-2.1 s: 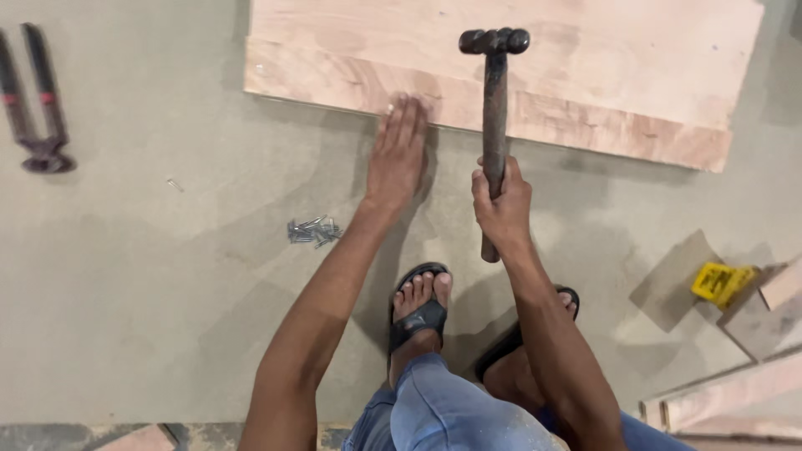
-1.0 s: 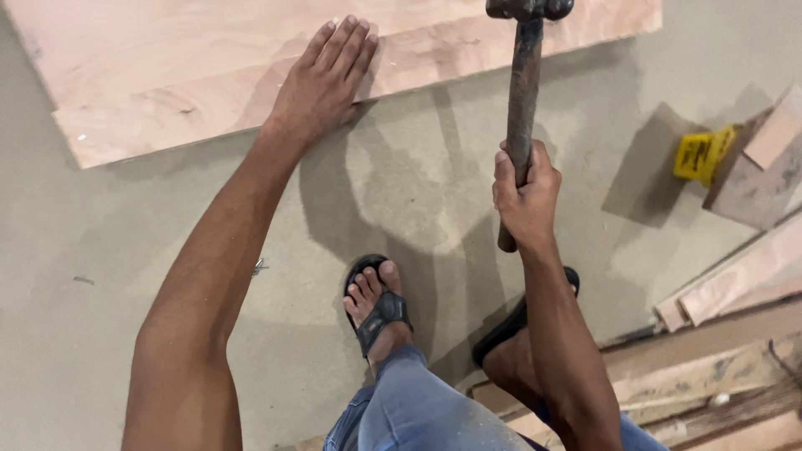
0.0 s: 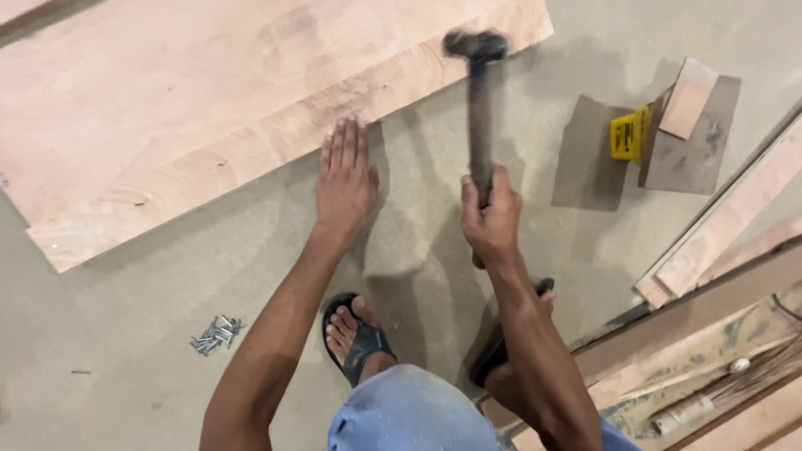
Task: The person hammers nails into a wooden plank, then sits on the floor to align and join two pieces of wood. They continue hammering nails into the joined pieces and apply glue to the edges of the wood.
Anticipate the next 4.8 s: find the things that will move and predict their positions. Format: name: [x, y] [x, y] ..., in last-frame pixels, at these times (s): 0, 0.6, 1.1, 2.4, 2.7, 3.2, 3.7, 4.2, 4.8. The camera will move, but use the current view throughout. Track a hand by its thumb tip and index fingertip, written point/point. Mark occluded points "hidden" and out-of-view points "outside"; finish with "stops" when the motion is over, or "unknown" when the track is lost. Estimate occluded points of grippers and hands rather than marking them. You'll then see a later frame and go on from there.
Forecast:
ball-peen hammer with wooden handle: [479, 132] [484, 109] [419, 114] [703, 113] [588, 81] [651, 148] [518, 115] [445, 96] [166, 151]
left hand: [377, 169]/[364, 123] [363, 155]/[362, 126] [361, 175]/[361, 145] [392, 178]/[387, 144] [395, 184]/[392, 148] [396, 183]/[392, 146] [394, 188]/[390, 150] [382, 179]/[362, 140] [242, 256]/[194, 235]
right hand: [474, 182]/[481, 174] [453, 138]/[460, 133] [429, 174]/[445, 159] [550, 156]/[546, 154] [542, 152]/[551, 149] [536, 181]/[528, 180] [491, 166]/[513, 150] [439, 139]/[449, 137] [214, 173]/[214, 148]

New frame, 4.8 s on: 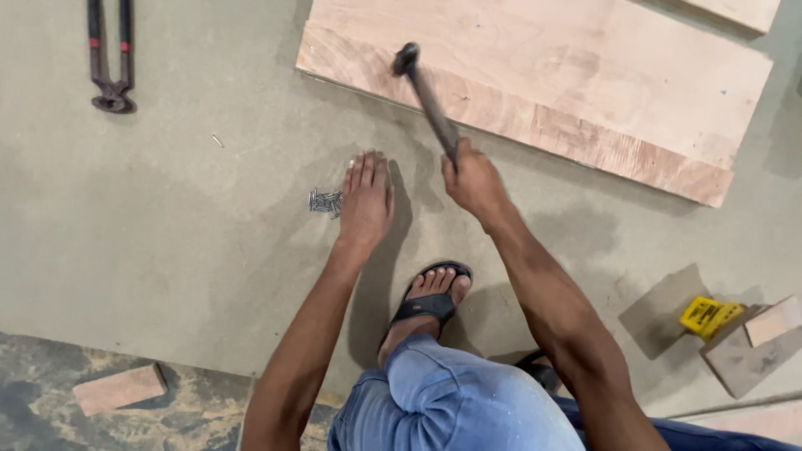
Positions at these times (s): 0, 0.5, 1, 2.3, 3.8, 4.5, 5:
ball-peen hammer with wooden handle: [436, 118] [429, 91] [538, 139] [514, 131] [497, 143] [490, 148] [440, 199]
left hand: [389, 191]/[379, 158] [389, 196]/[387, 192] [384, 171]/[375, 190] [424, 173]/[414, 181] [435, 200]/[422, 200] [382, 156]/[378, 147] unknown
right hand: [443, 147]/[458, 138] [437, 146]/[453, 139] [469, 154]/[474, 145] [502, 177]/[518, 170] [482, 188]/[498, 181] [478, 198]/[492, 188] [476, 212]/[492, 183]

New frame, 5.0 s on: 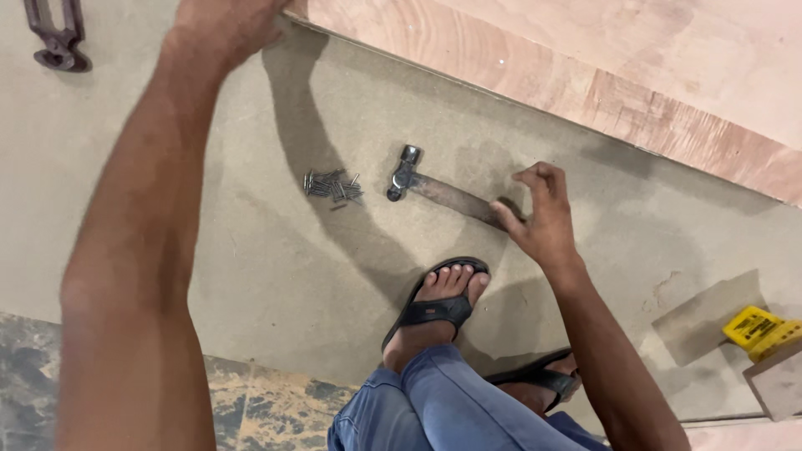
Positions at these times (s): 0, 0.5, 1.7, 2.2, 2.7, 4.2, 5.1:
ball-peen hammer with wooden handle: [457, 200] [481, 191] stops
right hand: [496, 205]/[518, 175] [568, 181]/[599, 164] [636, 250]/[668, 251] [641, 244]/[682, 251] [645, 245]/[669, 248] [685, 228]/[714, 229] [728, 208]/[725, 203]

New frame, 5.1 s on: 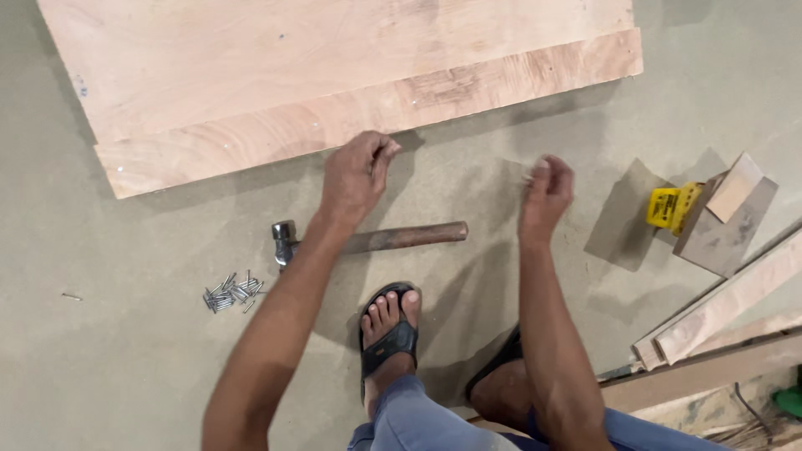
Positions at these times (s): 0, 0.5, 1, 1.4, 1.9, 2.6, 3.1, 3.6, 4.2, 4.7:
plywood panel with nailed edge strips: [345, 56] [345, 56] [345, 56] [345, 56] [345, 56] [354, 13] [335, 82] outside [368, 2] [414, 11]
bunch of small steel nails: [233, 293] [233, 293] [241, 277] [177, 297] [80, 327] [56, 329] stops
left hand: [395, 145]/[386, 148] [333, 165]/[347, 182] [274, 258]/[190, 278] [132, 255]/[73, 268] [100, 308]/[69, 308] [342, 183]/[325, 156] [288, 144]/[263, 92] outside [255, 9]/outside [252, 76]/outside
right hand: [543, 163]/[545, 157] [396, 169]/[381, 170] [345, 243]/[333, 196] [342, 228]/[330, 186] [335, 227]/[337, 177] [390, 111]/[384, 58] [433, 126]/[410, 29] outside outside [662, 44]/outside

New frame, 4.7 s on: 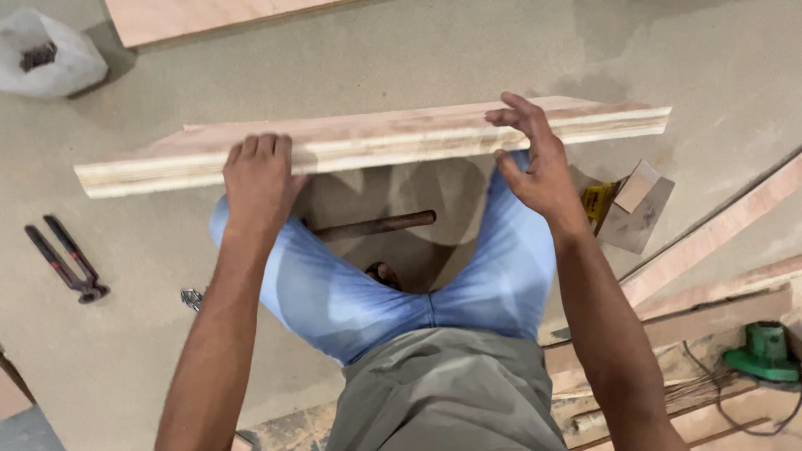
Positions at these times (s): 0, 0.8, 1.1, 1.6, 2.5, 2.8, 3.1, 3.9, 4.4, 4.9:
plywood panel with nailed edge strips: [382, 138] [368, 154] [372, 155] [375, 164] [373, 153] [373, 153] [370, 152] [377, 153] [384, 162] [384, 162]
left hand: [303, 171]/[285, 141] [304, 196]/[288, 164] [306, 203]/[291, 170] [310, 225]/[297, 194] [301, 172]/[285, 147] [296, 171]/[283, 143] [296, 171]/[279, 143] [294, 170]/[277, 134] [272, 209]/[257, 187] [277, 194]/[241, 169]
right hand: [499, 156]/[504, 98] [453, 234]/[449, 184] [418, 246]/[412, 192] [417, 227]/[430, 173] [495, 183]/[517, 140] [471, 176]/[512, 126] [426, 187]/[443, 134] [531, 158]/[568, 113] [369, 191]/[366, 137] [420, 193]/[408, 150]

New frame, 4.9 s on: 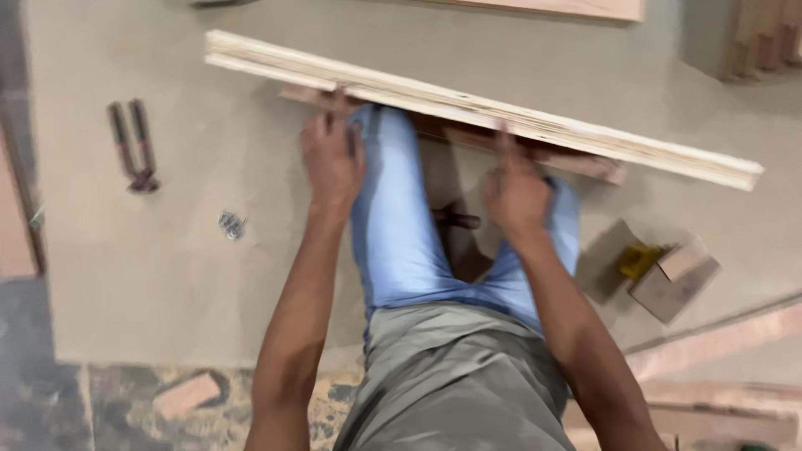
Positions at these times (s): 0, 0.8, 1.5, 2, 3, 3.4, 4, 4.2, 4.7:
left hand: [352, 128]/[332, 86] [420, 152]/[416, 109] [481, 149]/[502, 154] [561, 145]/[551, 86] [516, 198]/[531, 156] [489, 206]/[504, 165] [436, 161]/[494, 145] [415, 131]/[442, 108] [355, 69]/[336, 67]
right hand: [492, 173]/[505, 117] [498, 190]/[530, 136] [530, 220]/[495, 202] [570, 240]/[557, 172] [575, 327]/[610, 276] unknown

